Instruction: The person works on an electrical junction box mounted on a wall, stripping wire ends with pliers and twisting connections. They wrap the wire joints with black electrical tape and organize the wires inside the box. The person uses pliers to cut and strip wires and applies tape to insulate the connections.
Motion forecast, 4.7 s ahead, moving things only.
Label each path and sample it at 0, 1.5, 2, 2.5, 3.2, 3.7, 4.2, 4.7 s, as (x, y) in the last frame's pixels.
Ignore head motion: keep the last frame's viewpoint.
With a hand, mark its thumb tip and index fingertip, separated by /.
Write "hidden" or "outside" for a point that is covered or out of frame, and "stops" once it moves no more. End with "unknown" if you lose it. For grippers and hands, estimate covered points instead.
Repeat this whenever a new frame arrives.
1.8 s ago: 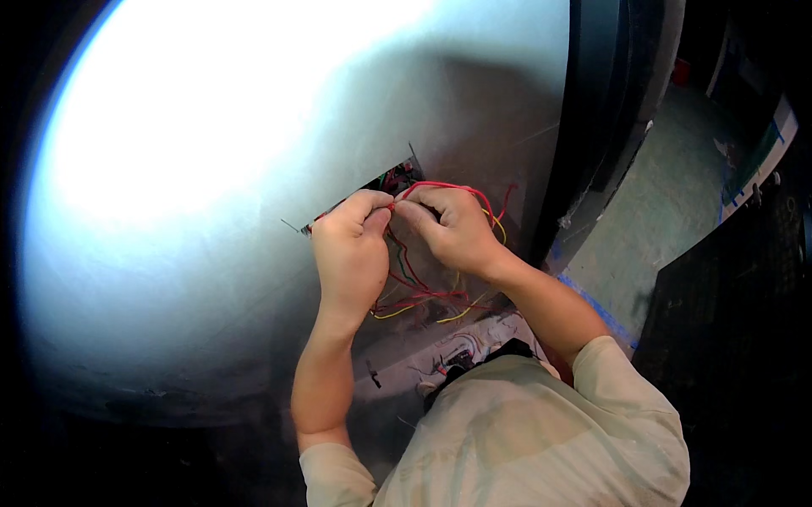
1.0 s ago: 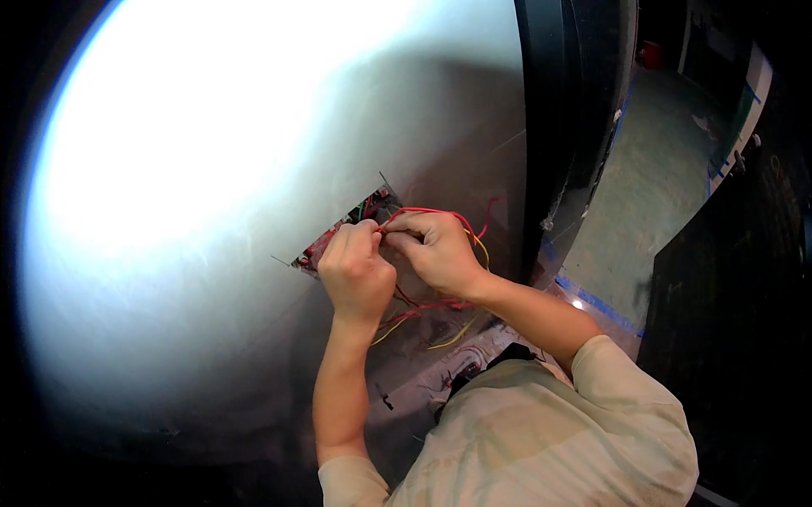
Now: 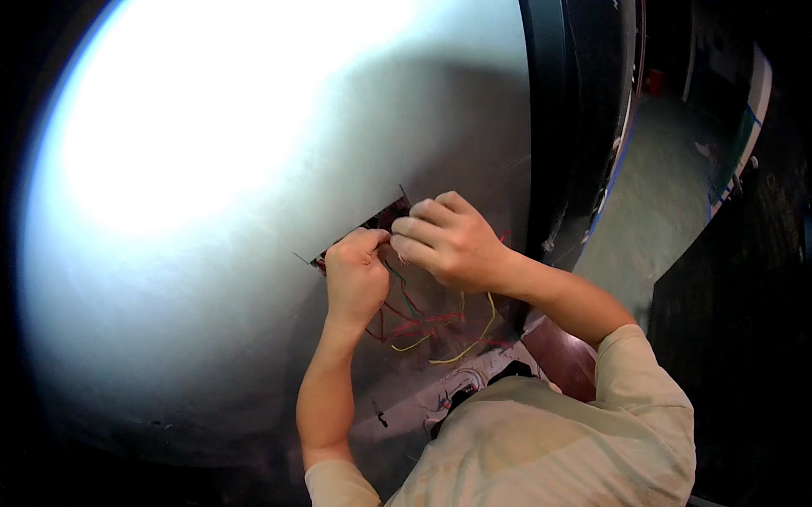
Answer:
spliced red wires: (390, 238) (390, 249) (386, 249) (381, 252) (389, 250) (391, 259) (395, 253) (392, 266)
left hand: (381, 243)/(388, 238) (379, 250)/(379, 244) (375, 253)/(377, 244) (374, 252)/(375, 247) (382, 254)/(379, 254) (382, 271)/(386, 260) (386, 257)/(387, 250) (381, 274)/(387, 264)
right hand: (415, 252)/(405, 239) (388, 242)/(399, 254) (396, 249)/(400, 220) (386, 255)/(394, 260) (403, 266)/(402, 252) (393, 251)/(409, 260) (403, 249)/(406, 261) (392, 265)/(403, 276)

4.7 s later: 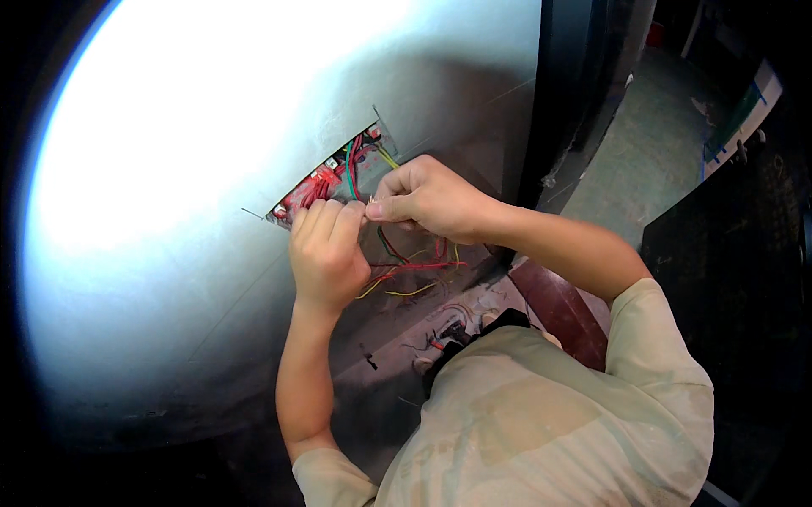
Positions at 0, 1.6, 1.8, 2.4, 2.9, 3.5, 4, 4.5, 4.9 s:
spliced red wires: (368, 212) (368, 208) (366, 208) (372, 203) (354, 208) (363, 209) (360, 219) (361, 210) (348, 229)
left hand: (355, 222)/(362, 210) (355, 214)/(357, 203) (357, 213)/(359, 202) (360, 210)/(363, 200) (349, 211)/(348, 206) (355, 213)/(352, 209) (353, 220)/(351, 215) (353, 214)/(353, 210) (336, 226)/(343, 216)
right hand: (368, 212)/(382, 224) (378, 207)/(386, 203) (378, 212)/(381, 218) (386, 210)/(383, 194) (354, 199)/(366, 216) (372, 213)/(378, 199) (365, 220)/(379, 230) (368, 214)/(360, 199) (346, 223)/(350, 234)

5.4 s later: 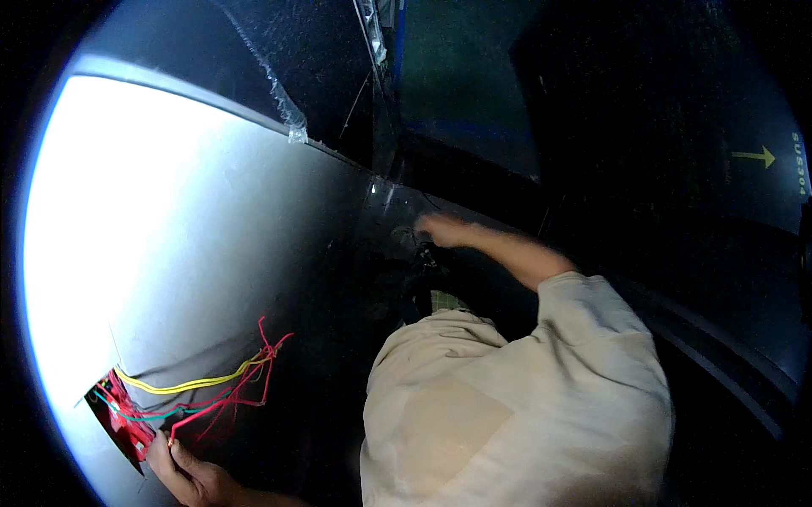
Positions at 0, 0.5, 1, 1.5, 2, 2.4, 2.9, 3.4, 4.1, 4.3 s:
spliced red wires: (174, 437) (150, 412) (167, 458) (172, 464) (135, 431) (125, 430) (166, 502) (165, 477) (139, 432) (137, 443)
yellow-handled pliers: hidden hidden hidden (440, 252) (438, 297) (337, 456) (172, 418) (166, 398) (244, 424) (237, 400)
left hand: (163, 441)/(153, 432) (159, 430)/(164, 437) (167, 459)/(156, 464) (176, 471)/(164, 472) (145, 444)/(132, 439) (134, 447)/(139, 442) outside/(170, 503) (169, 486)/(166, 479) (190, 406)/(166, 404) (179, 422)/(162, 418)
right hand: (431, 232)/(413, 230) (456, 263)/(444, 259) (453, 267)/(441, 261) (449, 242)/(443, 237) (432, 301)/(417, 297) (321, 463)/(292, 455) (193, 386)/(122, 410) (171, 368)/(119, 392) (240, 443)/(272, 444) (255, 440)/(270, 413)

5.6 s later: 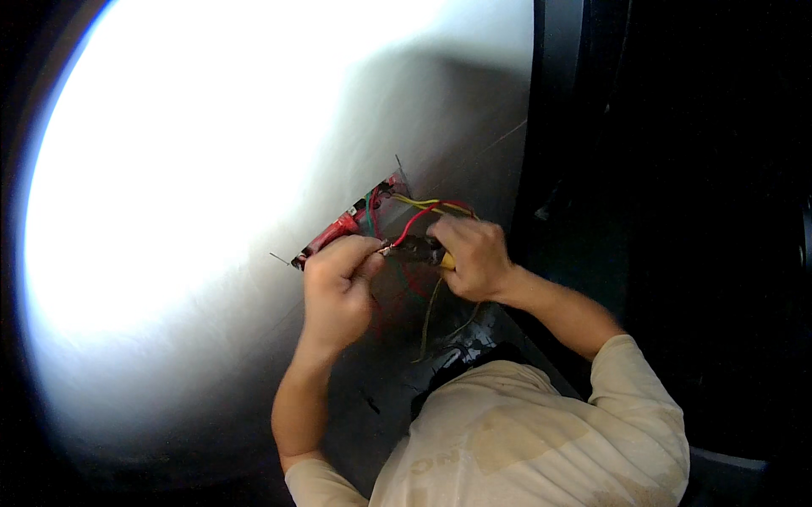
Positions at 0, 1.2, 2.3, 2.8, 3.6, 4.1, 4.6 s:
spliced red wires: (391, 247) (391, 260) (325, 251) (387, 243) (386, 256) (332, 247) (392, 244)
yellow-handled pliers: (434, 253) (420, 246) (463, 280) (431, 249) (417, 249) (458, 285) (434, 267)
left hand: (374, 264)/(379, 250) (373, 268)/(369, 266) (395, 273)/(390, 265) (378, 252)/(380, 247) (372, 259)/(380, 257) (391, 289)/(396, 268) (378, 257)/(379, 250)
right hand: (429, 259)/(433, 235) (429, 248)/(419, 210) (441, 297)/(468, 307) (444, 264)/(437, 218) (425, 249)/(416, 219) (448, 310)/(458, 307) (429, 280)/(429, 246)

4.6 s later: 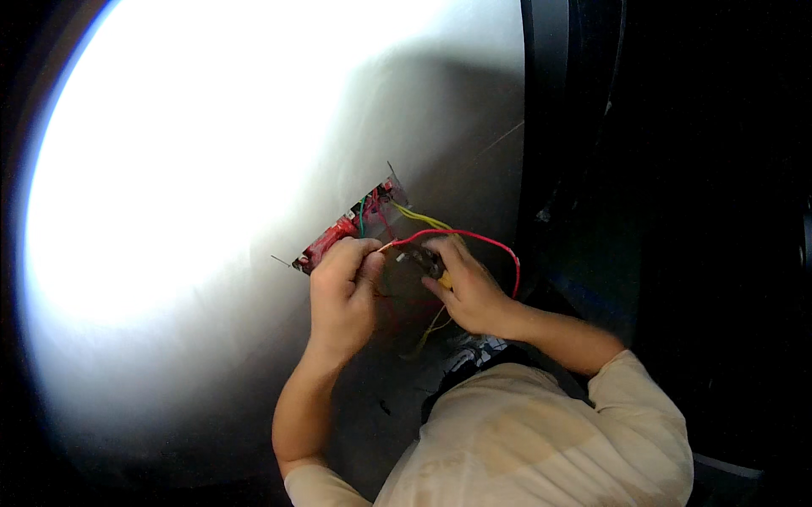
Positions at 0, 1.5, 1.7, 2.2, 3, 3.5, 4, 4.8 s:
spliced red wires: (388, 246) (394, 252) (385, 255) (387, 264) (330, 253) (404, 265) stops
yellow-handled pliers: (435, 269) (441, 272) (426, 256) (413, 253) (460, 285) (566, 314) (553, 374) (535, 377)
left hand: (377, 258)/(379, 251) (387, 266)/(387, 257) (376, 268)/(380, 261) (378, 272)/(379, 268) (384, 296)/(386, 271) (389, 369)/(387, 355) (450, 469)/(448, 464) (453, 451)/(450, 448)
right hand: (431, 281)/(430, 248) (444, 288)/(441, 259) (434, 268)/(425, 237) (426, 254)/(415, 228) (443, 302)/(465, 312) (559, 339)/(545, 330) (556, 382)/(538, 379) (542, 389)/(534, 379)

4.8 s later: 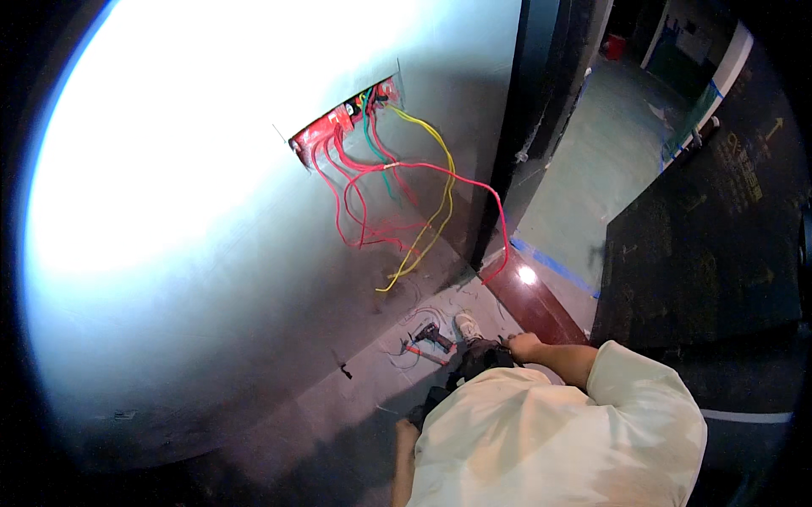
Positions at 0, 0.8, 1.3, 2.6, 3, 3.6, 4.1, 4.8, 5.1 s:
spliced red wires: (391, 165) (391, 165) (391, 165) (391, 165) (391, 165) (391, 165) (387, 126) (393, 145) (391, 140)
yellow-handled pliers: (505, 342) (517, 300) hidden hidden hidden hidden hidden hidden hidden
black electrical tape roll: hidden hidden (395, 405) (444, 287) (447, 242) (445, 196) (393, 161) (383, 151) (381, 146)
left hand: (417, 419)/(415, 415) (439, 414)/(435, 414) (406, 408)/(395, 411) (432, 307)/(413, 271) (432, 261)/(437, 232) (402, 224)/(412, 190) (363, 156)/(368, 137) (358, 166)/(365, 146) (353, 163)/(356, 150)
right hand: (513, 355)/(504, 344) (520, 306)/(512, 301) (519, 323)/(514, 319) (460, 326)/(442, 298) (465, 282)/(441, 254) (449, 234)/(443, 200) (396, 187)/(389, 175) (381, 172)/(380, 168) (377, 168)/(377, 167)

